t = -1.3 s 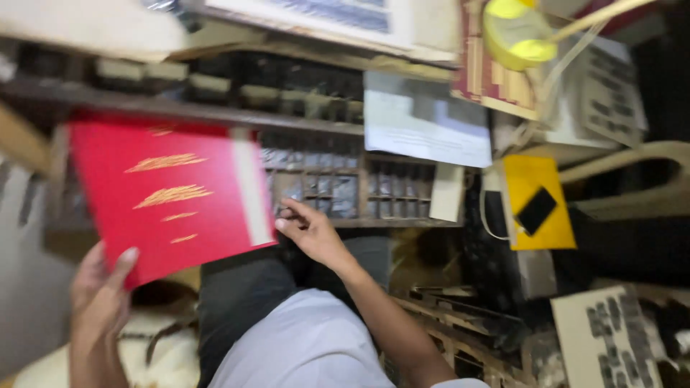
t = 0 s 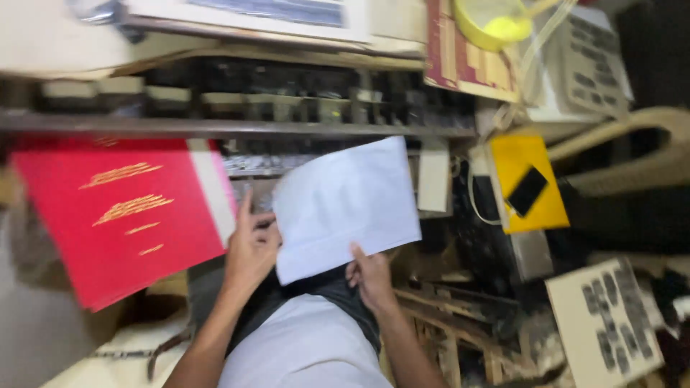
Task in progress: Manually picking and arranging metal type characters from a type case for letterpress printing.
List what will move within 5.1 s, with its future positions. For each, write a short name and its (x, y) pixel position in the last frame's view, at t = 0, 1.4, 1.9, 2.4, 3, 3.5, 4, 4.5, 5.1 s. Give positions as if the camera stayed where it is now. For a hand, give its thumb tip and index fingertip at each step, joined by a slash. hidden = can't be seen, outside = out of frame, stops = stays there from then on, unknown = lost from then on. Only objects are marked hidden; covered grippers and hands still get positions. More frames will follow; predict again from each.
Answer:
white printed paper sheets: (345, 209) (317, 175) stops
yellow gooseneck desk lamp: (496, 18) (496, 18) (496, 18) (492, 5) (543, 59) (506, 172) (479, 171) (472, 159) (472, 124)
maroon board with gold stripes: (466, 59) (466, 59) (466, 59) (461, 40) (470, 66) (418, 178) (415, 172) (424, 103) (412, 96)
dark wooden type case drawer: (248, 106) (261, 107) (261, 99) (251, 96) stops
left hand: (283, 231)/(255, 196) (49, 96)/(38, 111) (72, 101)/(49, 130) (458, 49)/(431, 69) (460, 122)/(455, 106) (393, 240)/(390, 221) (403, 226)/(396, 201) (417, 124)/(410, 126) (407, 120)/(410, 124)
right hand: (353, 243)/(352, 257) (444, 108)/(435, 105) (434, 106)/(426, 107) outside (608, 54)/(606, 47) (568, 179)/(561, 174) (529, 178)/(525, 172) (518, 165)/(515, 157) (511, 127)/(507, 120)

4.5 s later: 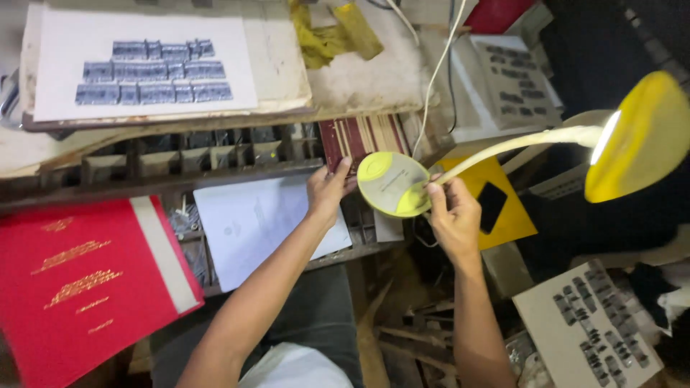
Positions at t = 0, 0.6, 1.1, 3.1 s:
yellow gooseneck desk lamp: (397, 184) (389, 153) (379, 129) (364, 126)
maroon board with gold stripes: (361, 140) (350, 135) (348, 146) (325, 135)
left hand: (348, 160)/(346, 163) (342, 158)/(349, 161) (356, 156)/(365, 165) (333, 183)/(337, 153)
right hand: (434, 183)/(431, 177) (420, 151)/(417, 145) (408, 120)/(405, 115) unknown

